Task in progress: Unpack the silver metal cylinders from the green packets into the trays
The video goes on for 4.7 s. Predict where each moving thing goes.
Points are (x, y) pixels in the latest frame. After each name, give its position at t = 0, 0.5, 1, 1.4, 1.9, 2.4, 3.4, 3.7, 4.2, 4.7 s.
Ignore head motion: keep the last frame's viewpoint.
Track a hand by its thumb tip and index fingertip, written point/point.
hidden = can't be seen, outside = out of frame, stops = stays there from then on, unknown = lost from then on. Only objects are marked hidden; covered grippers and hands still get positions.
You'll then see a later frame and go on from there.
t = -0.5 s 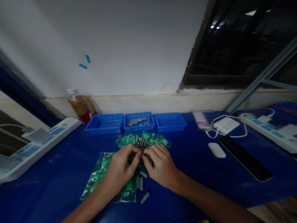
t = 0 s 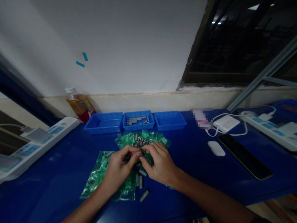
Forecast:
small silver metal piece: (141, 151) (165, 118) (161, 121) (161, 121) (161, 121) (161, 121) (161, 121) hidden hidden hidden
silver metal cylinder: hidden hidden hidden (141, 143) (140, 143) (143, 146) (138, 150) (138, 142) hidden hidden
left hand: (140, 153)/(141, 154) (139, 152)/(142, 148) (141, 154)/(142, 156) (134, 147)/(142, 145) (138, 146)/(142, 142) (139, 145)/(139, 149) (135, 154)/(138, 149) (133, 145)/(137, 142) (135, 143)/(137, 137) (131, 141)/(134, 138)
right hand: (143, 156)/(142, 154) (165, 119)/(166, 121) (164, 123)/(164, 125) (144, 146)/(144, 144) (144, 144)/(142, 146) (143, 148)/(141, 147) (142, 152)/(140, 152) (139, 142)/(137, 139) (143, 119)/(143, 118) (143, 131)/(144, 132)

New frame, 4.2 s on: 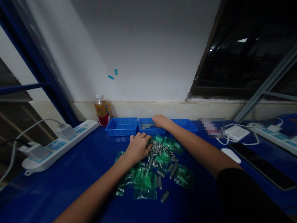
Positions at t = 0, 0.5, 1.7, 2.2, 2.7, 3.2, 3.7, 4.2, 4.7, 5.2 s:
silver metal cylinder: hidden hidden (166, 141) (164, 140) (163, 141) (160, 144) stops
right hand: (156, 125)/(155, 124) (159, 132)/(160, 134) (165, 143)/(164, 142) (165, 143)/(164, 142) (166, 141)/(166, 142) (162, 147)/(161, 144) (162, 147)/(159, 147) (161, 149)/(159, 148) (161, 151)/(159, 146) (163, 148)/(161, 147)

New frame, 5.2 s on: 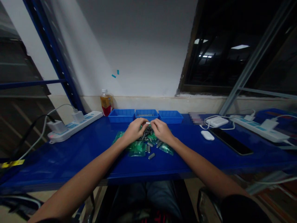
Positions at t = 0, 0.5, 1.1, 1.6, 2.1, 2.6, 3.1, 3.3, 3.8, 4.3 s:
silver metal cylinder: (148, 123) (152, 118) (148, 114) (146, 114) (149, 113) stops
small silver metal piece: hidden hidden hidden hidden hidden hidden (148, 126) (149, 129) (148, 126) (164, 114)
left hand: (148, 125)/(148, 124) (148, 128)/(148, 127) (143, 132)/(144, 132) (143, 131)/(145, 132) (142, 131)/(144, 133) (141, 131)/(143, 133) (148, 126)/(149, 127) (147, 127)/(148, 125) (147, 128)/(148, 129) (142, 127)/(145, 128)
right hand: (151, 125)/(150, 126) (153, 120)/(152, 119) (150, 114)/(149, 115) (146, 114)/(147, 114) (153, 131)/(153, 133) (152, 133)/(151, 135) (151, 130)/(148, 127) (151, 131)/(149, 132) (151, 129)/(149, 126) (166, 115)/(165, 116)

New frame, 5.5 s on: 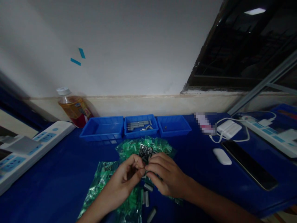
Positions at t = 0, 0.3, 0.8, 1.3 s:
small silver metal piece: (146, 171) (147, 168) (173, 126) hidden
left hand: (145, 167)/(142, 171) (146, 169)/(144, 169) (136, 160)/(139, 155) (138, 162)/(138, 162)
right hand: (150, 173)/(146, 171) (149, 172)/(147, 170) (173, 128)/(175, 129) (156, 156)/(153, 151)

